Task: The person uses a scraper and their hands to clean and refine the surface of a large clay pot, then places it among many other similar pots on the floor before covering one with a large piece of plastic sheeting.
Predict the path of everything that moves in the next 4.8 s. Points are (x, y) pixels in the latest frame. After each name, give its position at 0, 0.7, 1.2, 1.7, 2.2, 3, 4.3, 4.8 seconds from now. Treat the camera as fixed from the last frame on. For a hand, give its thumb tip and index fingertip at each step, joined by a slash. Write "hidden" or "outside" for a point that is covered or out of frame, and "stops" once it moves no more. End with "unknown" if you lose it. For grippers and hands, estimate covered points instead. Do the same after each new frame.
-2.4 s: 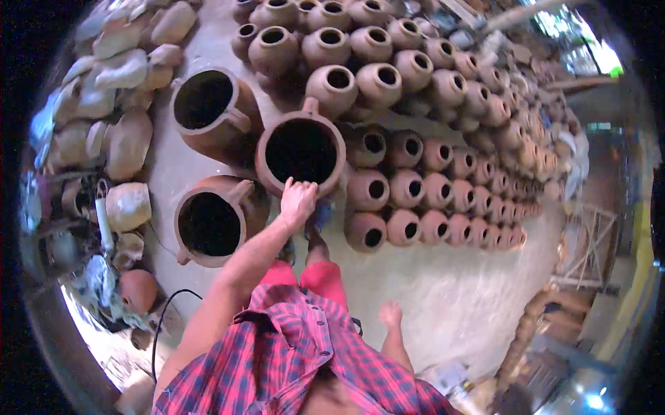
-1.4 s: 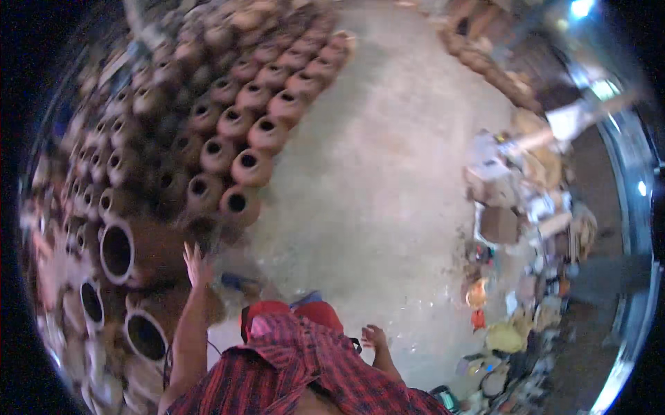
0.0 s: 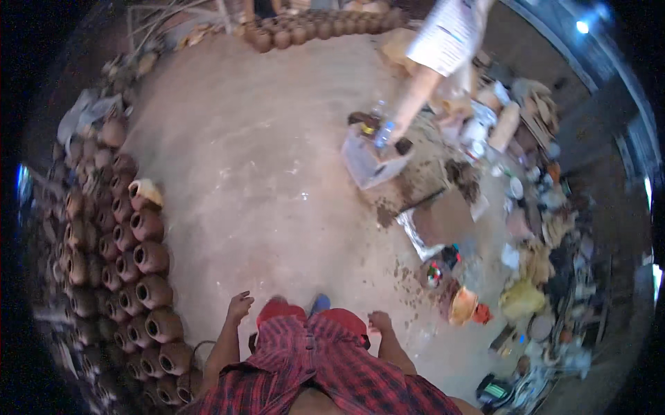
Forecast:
large tan plastic sheet: (450, 102) (450, 102) (450, 102) (450, 102) (450, 102) (444, 68) (306, 29) (252, 51)
left hand: (259, 297)/(255, 290) (231, 124)/(229, 126) (266, 74)/(264, 77) (316, 36)/(314, 40) (355, 37)/(356, 39) (406, 40)/(411, 39) (290, 2)/(284, 4) (239, 33)/(227, 34)
right hand: (374, 317)/(377, 313) (307, 118)/(311, 119) (345, 63)/(348, 66) (374, 73)/(378, 76) (423, 83)/(425, 90) (434, 43)/(436, 43) outside (232, 26)/(213, 6)

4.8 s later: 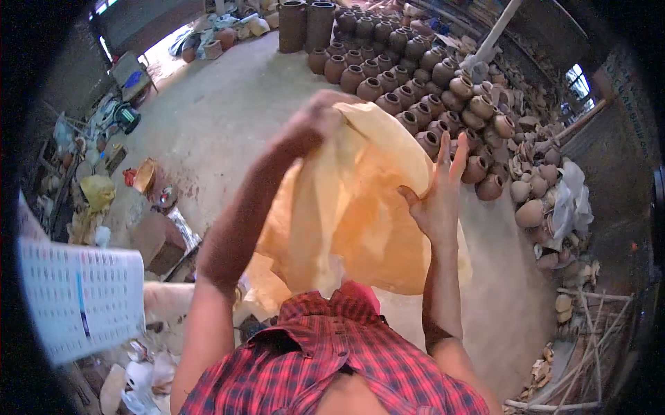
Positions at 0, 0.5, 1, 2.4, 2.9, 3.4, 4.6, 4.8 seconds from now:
large tan plastic sheet: (353, 207) (300, 75) (302, 34) outside outside outside outside outside
left hand: (345, 121)/(360, 112) (268, 37)/(274, 32) (244, 50)/(247, 48) outside outside outside outside (284, 1)/(287, 2)
right hand: (407, 188)/(450, 137) (382, 46)/(380, 43) outside outside outside outside outside outside

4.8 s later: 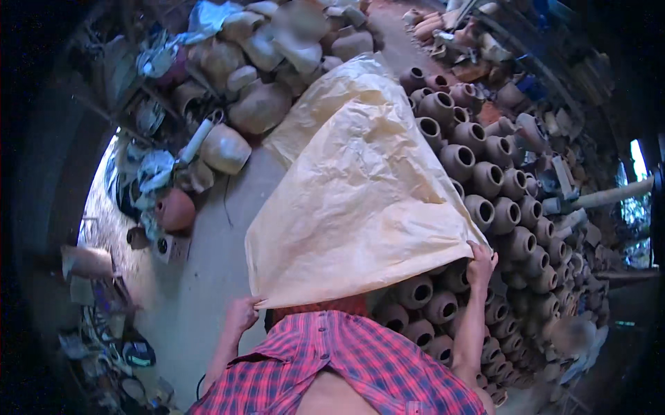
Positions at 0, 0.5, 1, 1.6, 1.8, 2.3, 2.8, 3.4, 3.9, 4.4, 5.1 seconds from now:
large tan plastic sheet: (355, 192) (359, 219) (341, 221) (359, 216) (349, 215) (342, 205) (336, 212) (347, 214) (354, 200) (354, 200) hidden
left hand: (254, 309)/(264, 298) (273, 320)/(278, 317) (283, 324)/(280, 322) (261, 272)/(261, 273) (256, 283)/(252, 281) (254, 241)/(241, 235) (250, 231)/(246, 234) (253, 260)/(234, 250) (241, 333)/(235, 330) (222, 408)/(226, 404) (193, 414)/(194, 411)
right hand: (474, 257)/(470, 242) (461, 286)/(456, 275) (427, 273)/(433, 267) (435, 260)/(438, 257) (436, 261)/(440, 257) (417, 221)/(424, 220) (419, 210)/(426, 211) (434, 255)/(434, 259) (314, 262)/(318, 257) (227, 352)/(231, 343) (150, 325)/(151, 322)

